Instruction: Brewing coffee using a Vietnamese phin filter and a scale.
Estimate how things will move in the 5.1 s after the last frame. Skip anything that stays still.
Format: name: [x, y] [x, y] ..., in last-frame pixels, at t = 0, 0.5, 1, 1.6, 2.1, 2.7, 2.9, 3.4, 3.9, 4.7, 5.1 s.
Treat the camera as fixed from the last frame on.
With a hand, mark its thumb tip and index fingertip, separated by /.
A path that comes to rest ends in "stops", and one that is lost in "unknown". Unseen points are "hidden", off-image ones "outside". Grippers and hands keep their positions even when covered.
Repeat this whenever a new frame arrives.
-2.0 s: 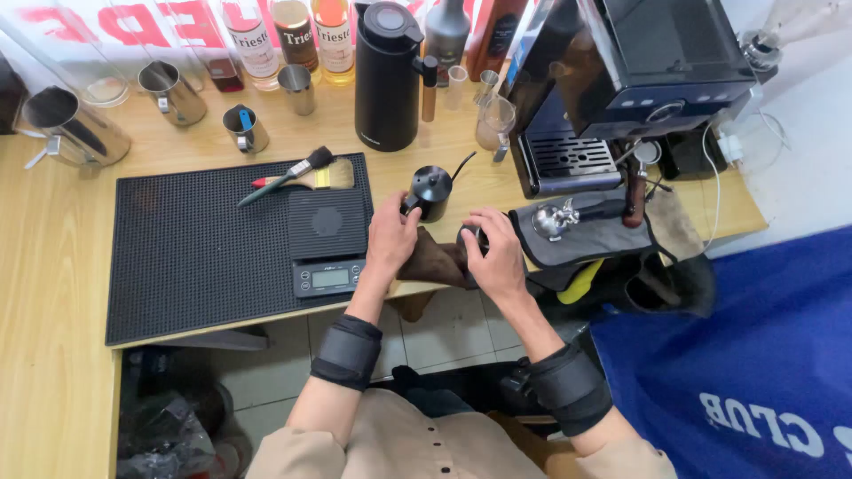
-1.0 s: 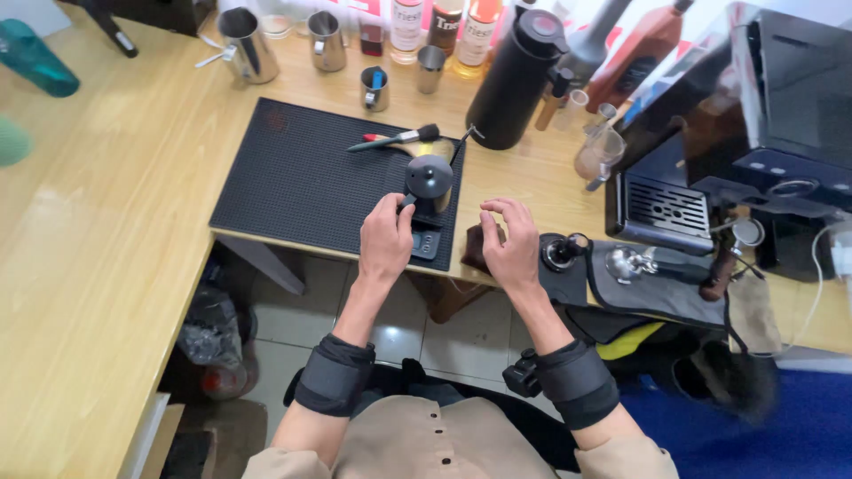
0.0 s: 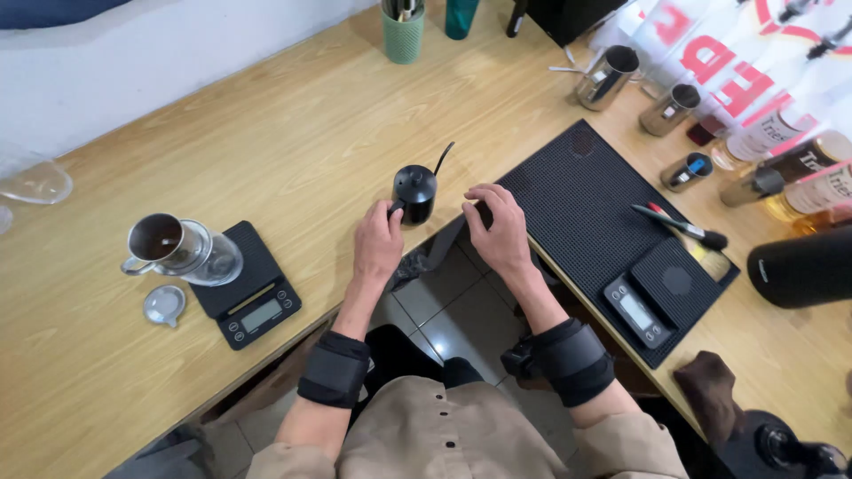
small black gooseneck kettle: [414, 198] [347, 192] [343, 188] [338, 191] [338, 191] [337, 186] [334, 183] [326, 179] [325, 180] [312, 177] [312, 177]
small round black kettle lid: [414, 184] [339, 174] [337, 169] [332, 174] [333, 173] [347, 147] [362, 140] [363, 142] [360, 142] [365, 135] [365, 135]
left hand: [398, 210]/[393, 209] [328, 197]/[323, 199] [359, 179]/[297, 148] [355, 163]/[301, 148] [354, 160]/[298, 145] [349, 171]/[294, 142] [343, 170]/[297, 138] [333, 165]/[295, 139] [336, 167]/[295, 141] [400, 147]/[367, 120] [500, 164]/[476, 129]
right hand: [466, 205]/[471, 197] [375, 163]/[375, 150] [338, 159]/[334, 147] [335, 159]/[332, 148] [332, 159]/[331, 149] [344, 127]/[341, 119] [358, 121]/[358, 115] [362, 132]/[362, 125] [366, 139]/[362, 119] [442, 154]/[454, 125] [541, 175]/[561, 148]

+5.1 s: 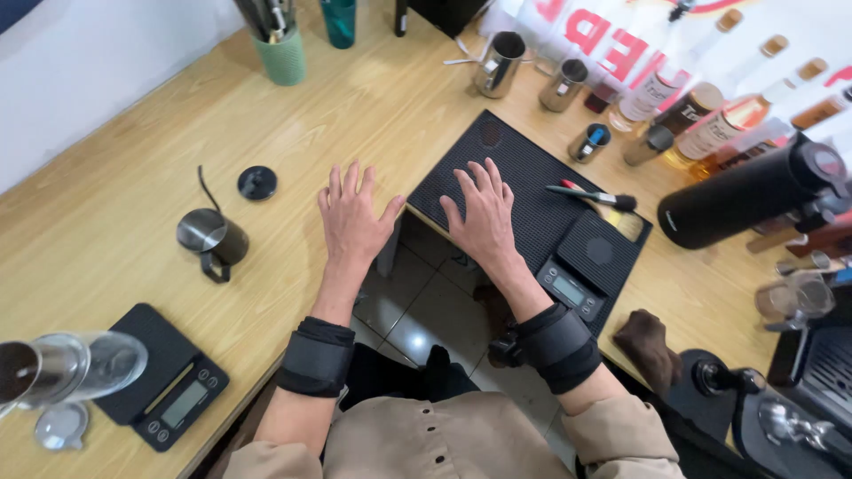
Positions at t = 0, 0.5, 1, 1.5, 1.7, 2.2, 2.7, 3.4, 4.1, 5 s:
tall black thermos jug with wooden handle: [745, 196] [745, 196] [745, 196] [769, 175] [763, 171] [810, 163] [764, 138] [541, 162] [383, 202] [357, 198]
round black thermos lid with lever: [821, 164] [821, 164] [821, 164] [844, 141] [839, 137] outside outside [581, 114] [380, 162] [334, 152]
left hand: [402, 199]/[368, 167] [564, 181]/[543, 141] [666, 190]/[650, 150] [669, 181]/[653, 142] [660, 178]/[642, 139] [642, 181]/[622, 144] [606, 181]/[585, 146] [474, 202]/[443, 169] [377, 207]/[331, 153] [363, 176]/[316, 135]
right hand: [445, 202]/[459, 171] [620, 185]/[640, 168] [796, 188]/[831, 186] outside/[813, 195] [839, 176]/[803, 200] outside outside/[840, 177] [635, 142]/[614, 184] [429, 171]/[429, 204] [387, 159]/[388, 187]

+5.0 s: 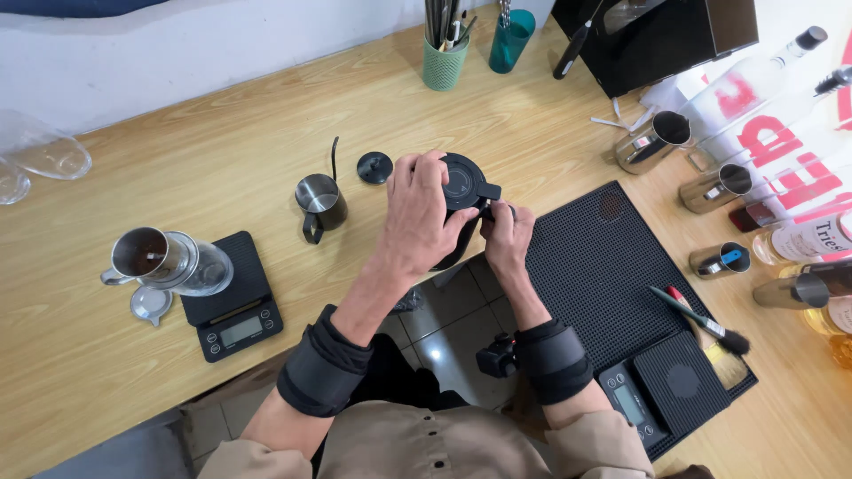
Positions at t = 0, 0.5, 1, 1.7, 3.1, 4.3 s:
left hand: [473, 215]/[447, 161] [484, 190]/[442, 143] [485, 175]/[436, 147] [466, 205]/[467, 153] [478, 204]/[450, 153] [473, 203]/[476, 133]
right hand: [501, 200]/[490, 227] [494, 195]/[481, 223] [495, 194]/[484, 224] [496, 196]/[485, 226] [493, 199]/[482, 228] [492, 215]/[484, 240]

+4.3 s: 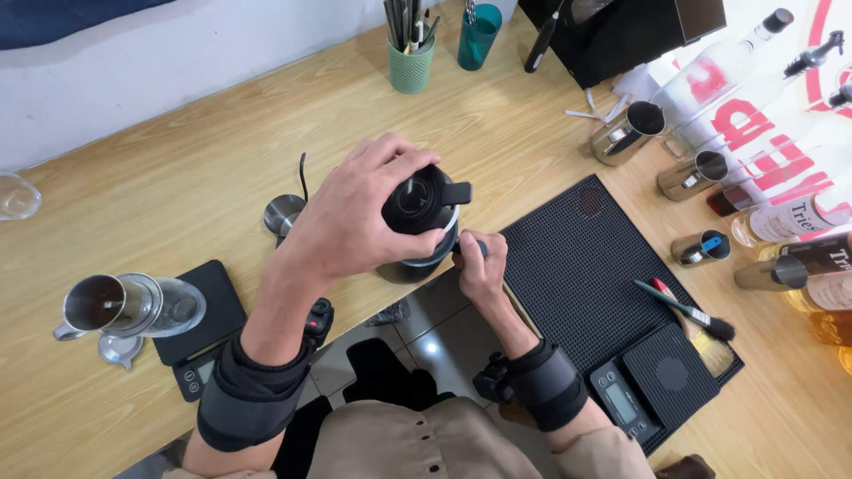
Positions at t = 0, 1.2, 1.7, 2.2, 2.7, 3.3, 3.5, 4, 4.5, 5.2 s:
tall black thermos jug with wooden handle: [415, 242] [416, 254] [412, 246] [408, 245] [412, 245] [414, 244] [411, 243] [409, 245] [408, 246] [372, 230]
round black thermos lid with lever: [417, 198] [399, 230] [417, 223] [419, 210] [425, 210] [419, 205] [420, 207] [419, 209] [418, 212] [341, 193]
left hand: [436, 237]/[434, 162] [412, 269]/[424, 197] [419, 261]/[429, 202] [415, 228]/[441, 171] [440, 245]/[452, 197] [447, 216]/[391, 176] [435, 233]/[428, 164] [423, 240]/[436, 192] [422, 248]/[444, 187] [273, 250]/[244, 244]
right hand: [465, 234]/[459, 258] [462, 257]/[467, 274] [460, 234]/[453, 255] [460, 216]/[461, 247] [459, 214]/[462, 246] [462, 212]/[459, 246] [463, 211]/[457, 245] [466, 209]/[456, 246] [471, 199]/[459, 237] [391, 181]/[422, 217]

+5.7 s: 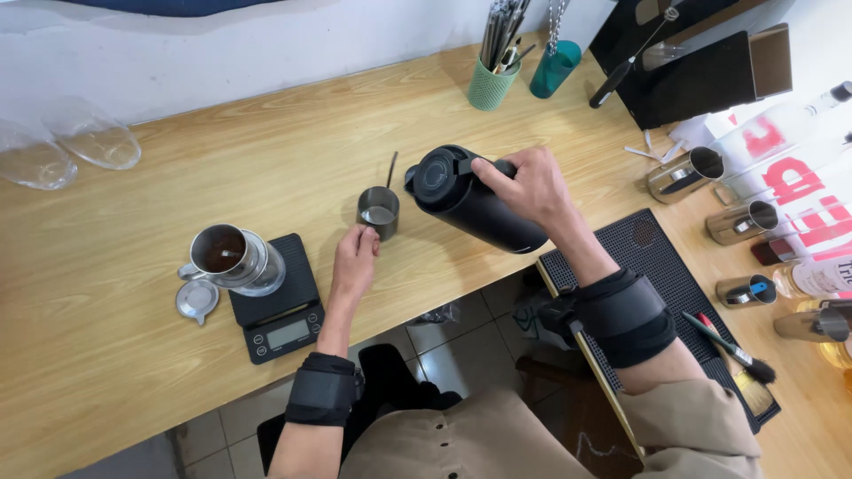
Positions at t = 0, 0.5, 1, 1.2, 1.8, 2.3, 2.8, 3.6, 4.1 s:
small black gooseneck kettle: [378, 213] [390, 215] stops
tall black thermos jug with wooden handle: [479, 202] [488, 185] [495, 168] [499, 162] [497, 153] [493, 146] [491, 142] [491, 129] [490, 123]
round black thermos lid with lever: [437, 176] [417, 188] [413, 192] [412, 192] [407, 196] [402, 197] [400, 196] [393, 196] [390, 196]
left hand: [372, 229]/[377, 240] [379, 233]/[381, 240] [386, 236]/[388, 243] stops
right hand: [478, 163]/[508, 189] [443, 170]/[501, 176] [426, 176]/[484, 171] [423, 179]/[482, 169] [410, 184]/[469, 168] [396, 194]/[453, 173] [393, 197]/[443, 171] [385, 198]/[435, 165] [381, 196]/[433, 161]

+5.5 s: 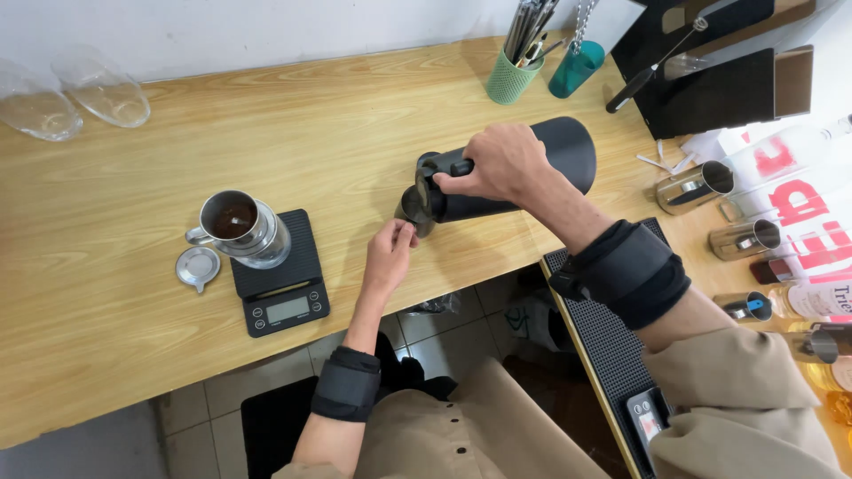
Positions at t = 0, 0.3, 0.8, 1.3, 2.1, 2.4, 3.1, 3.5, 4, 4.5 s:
tall black thermos jug with wooden handle: [510, 170] [505, 185] [516, 197] [574, 230] outside outside outside outside outside outside
round black thermos lid with lever: [427, 188] [433, 187] [482, 159] [598, 184] outside outside outside outside outside outside
left hand: [410, 225]/[412, 232] [399, 215]/[395, 210] [463, 195]/[451, 172] [563, 199]/[566, 169] outside outside outside outside outside [697, 322]/[689, 284]
right hand: [442, 180]/[494, 174] [451, 175]/[510, 178] [538, 145]/[558, 186] [682, 211]/[642, 258] outside outside outside outside outside [754, 371]/[773, 368]

